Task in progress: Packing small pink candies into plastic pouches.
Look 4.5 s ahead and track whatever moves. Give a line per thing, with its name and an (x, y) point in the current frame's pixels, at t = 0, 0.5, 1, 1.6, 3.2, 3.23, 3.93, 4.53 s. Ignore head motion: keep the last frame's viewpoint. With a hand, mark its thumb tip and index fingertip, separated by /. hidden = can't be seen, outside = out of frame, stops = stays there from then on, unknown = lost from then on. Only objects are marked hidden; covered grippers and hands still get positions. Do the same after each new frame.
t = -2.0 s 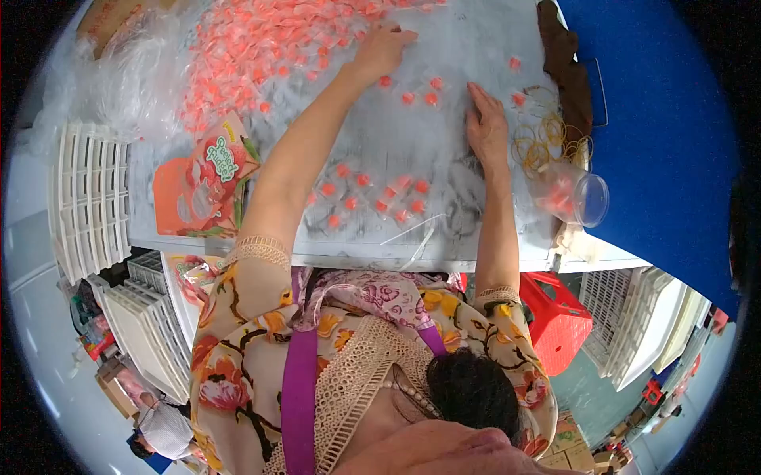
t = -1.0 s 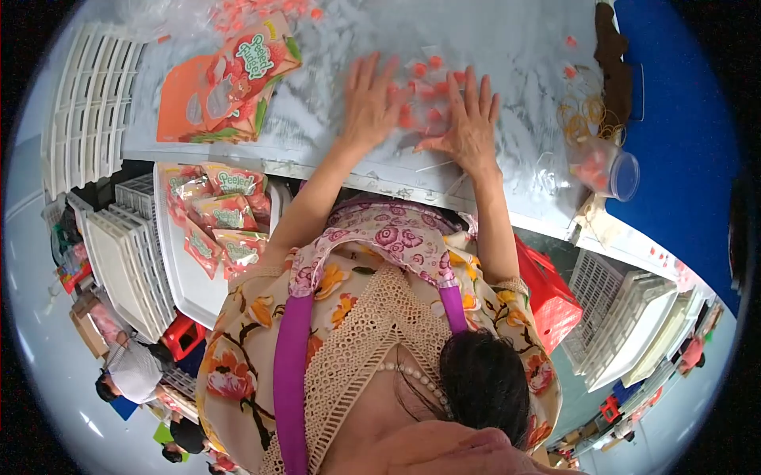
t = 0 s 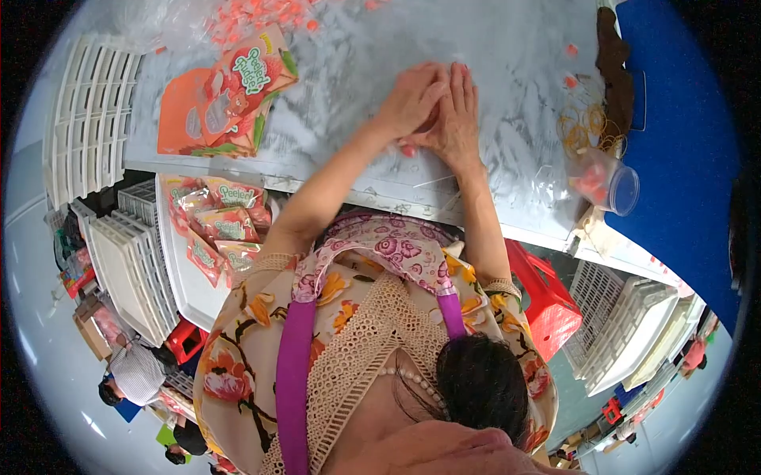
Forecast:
bunch of pink wrapped candies: (428, 121) (424, 119) (426, 111) (382, 120) (374, 84) (373, 82) (406, 101) (412, 92)
orange printed candy pouch: (244, 81) (244, 81) (230, 93) (307, 70) (317, 62) (314, 64) (315, 68) (346, 51)
left hand: (445, 95)/(451, 76) (389, 72)/(380, 49) (285, 71)/(268, 67) (355, 103)/(338, 105) (356, 73)/(357, 64) (357, 73)/(358, 64) (381, 78)/(382, 69) (398, 81)/(405, 69)
right hand: (402, 137)/(447, 69) (421, 124)/(413, 104) (435, 112)/(419, 94) (385, 118)/(361, 94) (380, 85)/(374, 70) (378, 86)/(374, 73) (401, 72)/(392, 81) (406, 75)/(399, 83)

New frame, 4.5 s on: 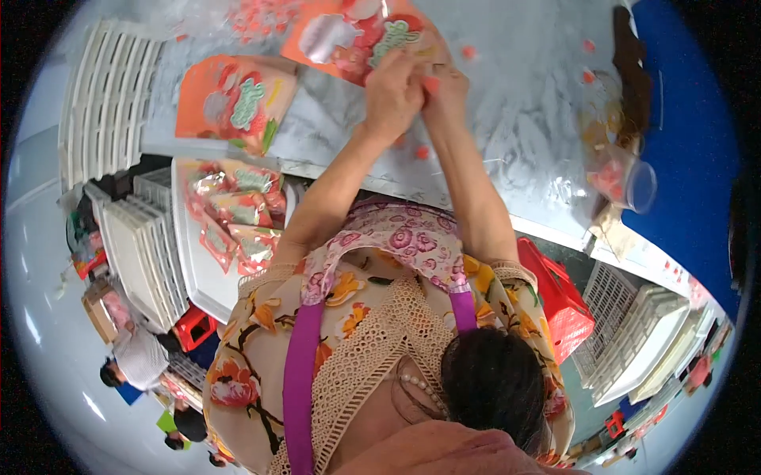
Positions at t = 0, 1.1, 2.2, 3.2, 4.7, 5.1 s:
orange printed candy pouch: (363, 38) (375, 27) (337, 28) (337, 55) (306, 17) (394, 72)
left hand: (414, 69)/(420, 58) (412, 52)/(414, 45) (319, 8)/outside (338, 28)/(341, 21) (339, 6)/outside (362, 11)/outside
right hand: (422, 64)/(415, 72) (418, 72)/(415, 52) (444, 70)/(456, 42) (490, 96)/(495, 88) (407, 52)/(419, 32) (456, 62)/(462, 62)

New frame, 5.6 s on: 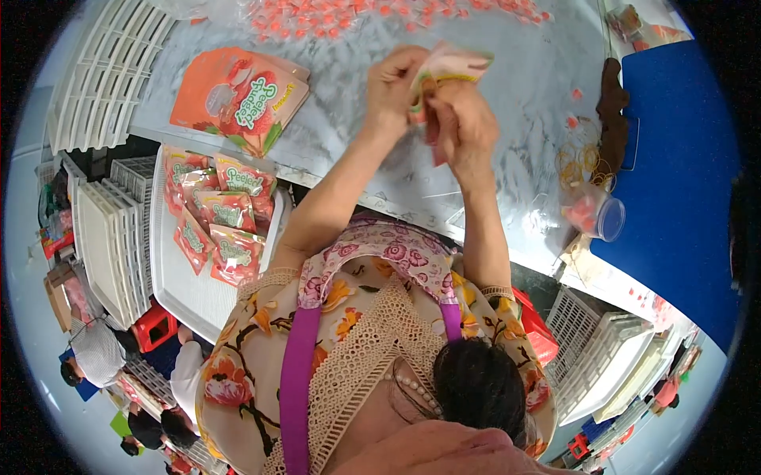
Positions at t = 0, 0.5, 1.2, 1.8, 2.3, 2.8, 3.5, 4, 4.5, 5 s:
orange printed candy pouch: (442, 89) (363, 83) (241, 171) (219, 238) (232, 291) (220, 273) stops
bunch of pink wrapped candies: hidden hidden hidden hidden (431, 0) (434, 88) (444, 105) (458, 144) stops
left hand: (419, 63)/(427, 64) (344, 57)/(347, 55) (304, 117)/(299, 107) (215, 235)/(214, 231) (222, 283)/(217, 277) (342, 138)/(344, 124) (418, 114)/(420, 93) (423, 138)/(430, 116) (378, 50)/(389, 35) (376, 29)/(377, 21)
right hand: (452, 93)/(454, 92) (433, 69)/(440, 55) (317, 111)/(334, 97) (248, 213)/(253, 201) outside (465, 75)/(457, 70) (442, 98)/(438, 81) (457, 144)/(454, 122) (448, 74)/(440, 49) (447, 56)/(432, 41)

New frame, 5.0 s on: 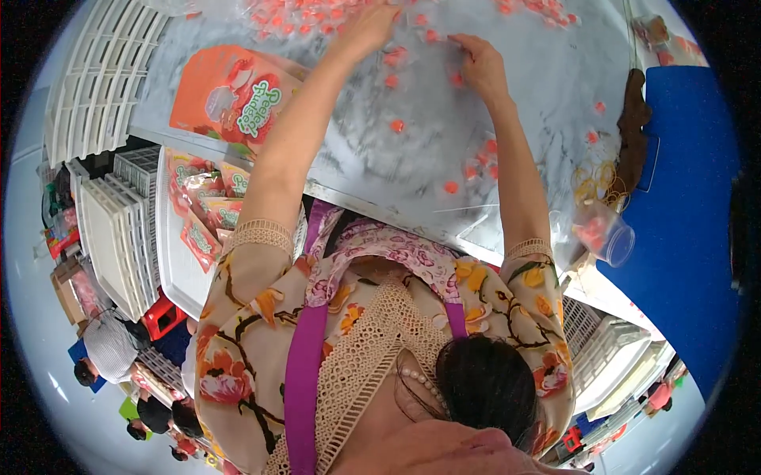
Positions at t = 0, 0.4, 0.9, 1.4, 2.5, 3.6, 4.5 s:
bunch of pink wrapped candies: (479, 164) (479, 164) (447, 149) (455, 156) (457, 143) (445, 139) (384, 131)
orange printed candy pouch: (245, 101) (245, 101) (245, 101) (245, 101) (245, 101) (245, 101) (322, 69)
left hand: (395, 22)/(396, 13) (380, 75)/(394, 53) (417, 153)/(423, 109) (359, 37)/(364, 22) (415, 129)/(416, 89) (382, 104)/(378, 82) (353, 115)/(340, 113)
right hand: (471, 57)/(456, 40) (454, 79)/(435, 57) (465, 122)/(441, 104) (434, 47)/(422, 22) (474, 173)/(505, 127) (434, 149)/(435, 131) (384, 135)/(371, 114)

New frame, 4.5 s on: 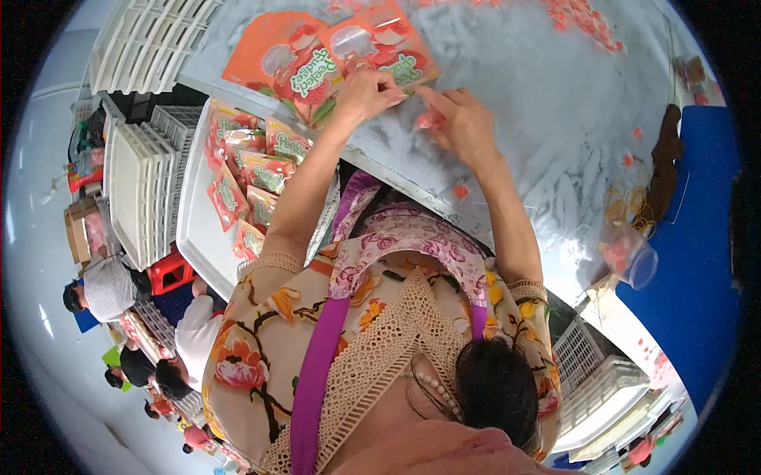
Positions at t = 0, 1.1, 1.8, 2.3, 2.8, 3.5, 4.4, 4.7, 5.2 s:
bunch of pink wrapped candies: (430, 120) (425, 120) (438, 95) (451, 91) (462, 81) (477, 67) hidden hidden hidden
orange printed candy pouch: (380, 50) (409, 52) (396, 52) (394, 39) (436, 43) (489, 51) (401, 45) (382, 48) (412, 48)
left hand: (404, 96)/(392, 94) (396, 57)/(402, 49) (432, 72)/(437, 65) (446, 68)/(452, 59) (466, 72)/(474, 65) (469, 47)/(474, 37) (388, 24)/(392, 18) (369, 13)/(373, 10) (385, 32)/(389, 24)
right hand: (432, 119)/(424, 96) (430, 120)/(430, 106) (446, 82)/(448, 74) (459, 69)/(450, 59) (472, 68)/(469, 56) (476, 67)/(473, 52) (403, 130)/(408, 101) (414, 115)/(411, 96) (473, 72)/(472, 60)

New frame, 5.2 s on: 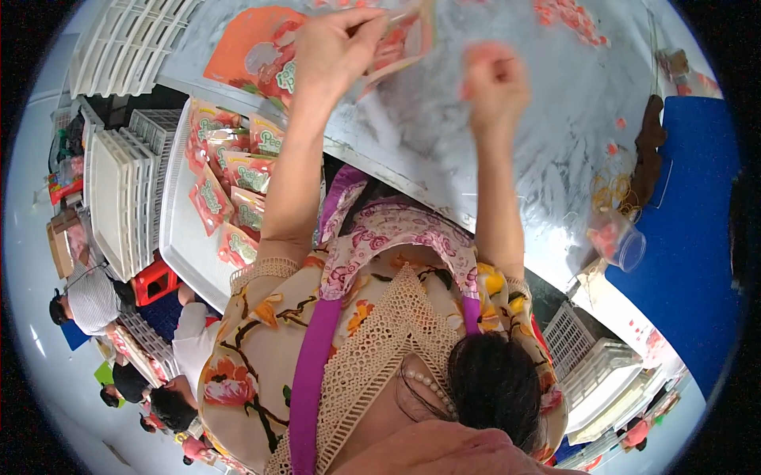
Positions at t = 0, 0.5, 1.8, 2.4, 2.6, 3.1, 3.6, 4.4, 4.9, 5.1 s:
orange printed candy pouch: (400, 42) (452, 46) (426, 64) (393, 80) (386, 91) (327, 108) (320, 119) (255, 152) (172, 214) (185, 206)
left hand: (378, 24)/(381, 17) (431, 28)/(438, 26) (374, 36)/(378, 27) (391, 61)/(388, 51) (386, 69)/(380, 61) (319, 88)/(319, 82) (315, 100)/(312, 91) (225, 146)/(226, 138) (169, 211)/(169, 205) (174, 189)/(171, 180)
right hand: (463, 64)/(463, 53) (501, 8)/(509, 0) (499, 65)/(498, 65) (414, 61)/(428, 49) (401, 62)/(435, 59) (334, 84)/(351, 65) (326, 92)/(342, 70) (280, 136)/(296, 113) (603, 32)/(609, 26) (591, 29)/(592, 27)

